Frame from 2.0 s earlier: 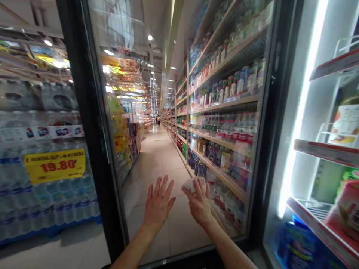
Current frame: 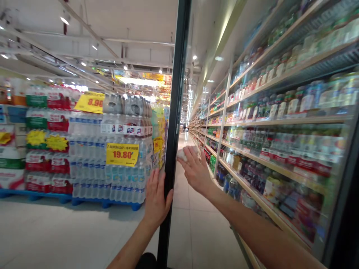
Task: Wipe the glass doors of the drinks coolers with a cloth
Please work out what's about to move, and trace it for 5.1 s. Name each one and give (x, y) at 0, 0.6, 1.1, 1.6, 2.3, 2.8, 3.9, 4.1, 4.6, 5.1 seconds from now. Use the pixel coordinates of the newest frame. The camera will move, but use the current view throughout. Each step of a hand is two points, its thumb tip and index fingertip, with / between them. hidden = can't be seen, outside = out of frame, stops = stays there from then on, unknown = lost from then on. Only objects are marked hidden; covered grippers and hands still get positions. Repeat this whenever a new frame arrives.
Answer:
small white cloth: (186, 155) (187, 123) (208, 100) (241, 97) (328, 102) (249, 88) (203, 91) (210, 98) (235, 116) (257, 120)
left hand: (170, 189)/(164, 173) (181, 153)/(177, 136) (198, 120)/(195, 103) (210, 116)/(202, 102) (214, 115)/(203, 100) (210, 115)/(202, 99) (181, 106)/(176, 89) (194, 109)/(191, 93) (215, 122)/(209, 107) (222, 126)/(211, 110)
right hand: (186, 170)/(178, 161) (184, 135)/(176, 126) (209, 110)/(201, 100) (240, 107)/(235, 95) (315, 110)/(316, 97) (247, 101)/(240, 88) (203, 104)/(195, 94) (211, 112)/(203, 102) (241, 127)/(232, 118) (255, 131)/(248, 120)

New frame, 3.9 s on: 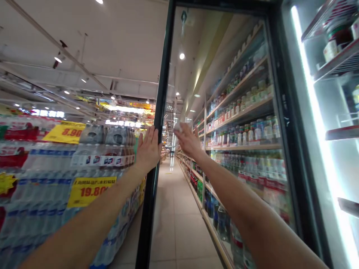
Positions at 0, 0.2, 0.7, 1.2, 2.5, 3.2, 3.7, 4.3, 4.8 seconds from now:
small white cloth: (180, 129) (185, 135) (207, 148) (223, 150) (268, 162) (236, 170) (232, 180) (227, 170) (216, 172)
left hand: (161, 143)/(157, 129) (172, 145)/(170, 132) (191, 154)/(186, 142) (197, 157)/(188, 143) (212, 195)/(209, 177) (212, 195)/(211, 178) (210, 199)/(209, 182) (196, 206)/(199, 191) (232, 193)/(226, 175)
right hand: (181, 140)/(174, 131) (187, 146)/(180, 137) (212, 157)/(204, 150) (223, 160)/(217, 151) (261, 170)/(259, 159) (235, 181)/(229, 170) (235, 189)/(226, 179) (225, 182)/(217, 172) (230, 183)/(234, 168)

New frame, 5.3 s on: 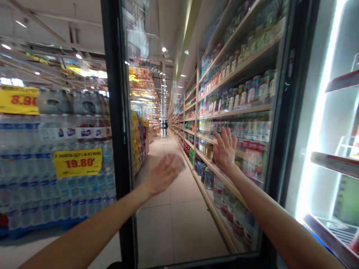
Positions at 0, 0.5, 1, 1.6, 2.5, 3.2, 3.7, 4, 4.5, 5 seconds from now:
small white cloth: (176, 163) (187, 170) (203, 173) (217, 135) (228, 129) (223, 171) (188, 172) (162, 140) (147, 145) (163, 156)
left hand: (172, 168)/(182, 162) (184, 177)/(194, 171) (199, 181)/(210, 176) (218, 153)/(226, 144) (230, 145)/(238, 137) (219, 177)/(230, 174) (183, 181)/(194, 176) (165, 151)/(172, 140) (153, 157)/(158, 145) (162, 162)/(173, 155)
right hand: (214, 146)/(214, 133) (219, 154)/(216, 142) (225, 158)/(229, 145) (241, 158)/(246, 145) (253, 163)/(257, 150) (240, 160)/(242, 147) (235, 160)/(241, 147) (232, 160)/(237, 147) (218, 154)/(217, 140) (218, 154)/(217, 141)

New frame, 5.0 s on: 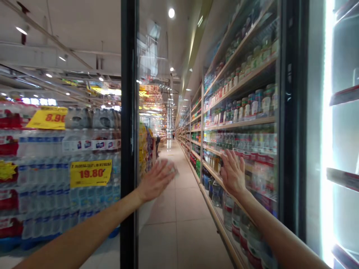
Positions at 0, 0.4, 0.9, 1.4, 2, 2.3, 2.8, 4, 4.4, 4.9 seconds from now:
small white cloth: (168, 169) (177, 162) (180, 154) (224, 163) (209, 173) (255, 178) (260, 186) (231, 185) (210, 180) (193, 184)
left hand: (167, 175)/(177, 168) (172, 169)/(183, 162) (177, 174)/(168, 155) (176, 181)/(170, 166) (179, 189)/(175, 173) (179, 191)/(175, 175) (178, 192)/(175, 177) unknown
right hand: (223, 167)/(222, 155) (223, 167)/(223, 154) (173, 165)/(170, 154) (219, 175)/(216, 162) (205, 182)/(204, 170) (249, 182)/(259, 171) (252, 190)/(259, 178) (229, 195)/(227, 182) (209, 191)/(206, 178) (194, 194)/(187, 184)

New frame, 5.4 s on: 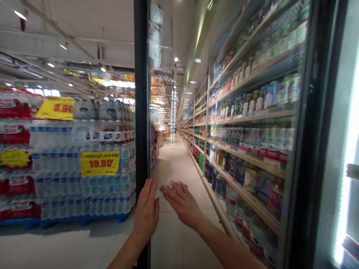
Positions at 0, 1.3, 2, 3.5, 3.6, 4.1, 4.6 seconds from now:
small white cloth: (173, 188) (241, 183) (203, 190) (276, 182) (274, 185) (253, 181) (239, 180)
left hand: (157, 198)/(157, 184) (179, 204)/(174, 189) (181, 203)/(174, 188) (192, 197)/(189, 181) stops
right hand: (173, 195)/(164, 189) (229, 190)/(232, 179) (206, 199)/(198, 191) (268, 189)/(271, 176) (264, 189)/(270, 177) (246, 191)/(247, 179) (239, 189)/(236, 178)

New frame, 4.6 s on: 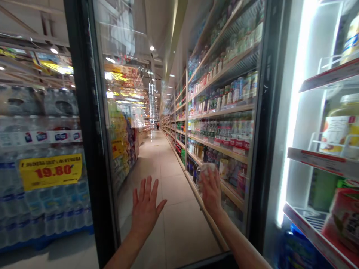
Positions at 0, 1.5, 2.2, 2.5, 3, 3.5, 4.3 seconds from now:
small white cloth: (208, 173) (211, 164) (188, 164) (238, 156) (166, 171) (128, 172) (131, 168)
left hand: (163, 196)/(157, 181) (162, 196)/(157, 181) (160, 197)/(157, 182) (160, 197)/(157, 183) (171, 182)/(175, 169) (135, 180)/(130, 167) (136, 174)/(130, 161)
right hand: (208, 181)/(205, 171) (205, 173)/(203, 162) (189, 173)/(183, 164) (231, 160)/(233, 149) (181, 178)/(182, 161) (182, 176)/(177, 167) (182, 177)/(176, 168)

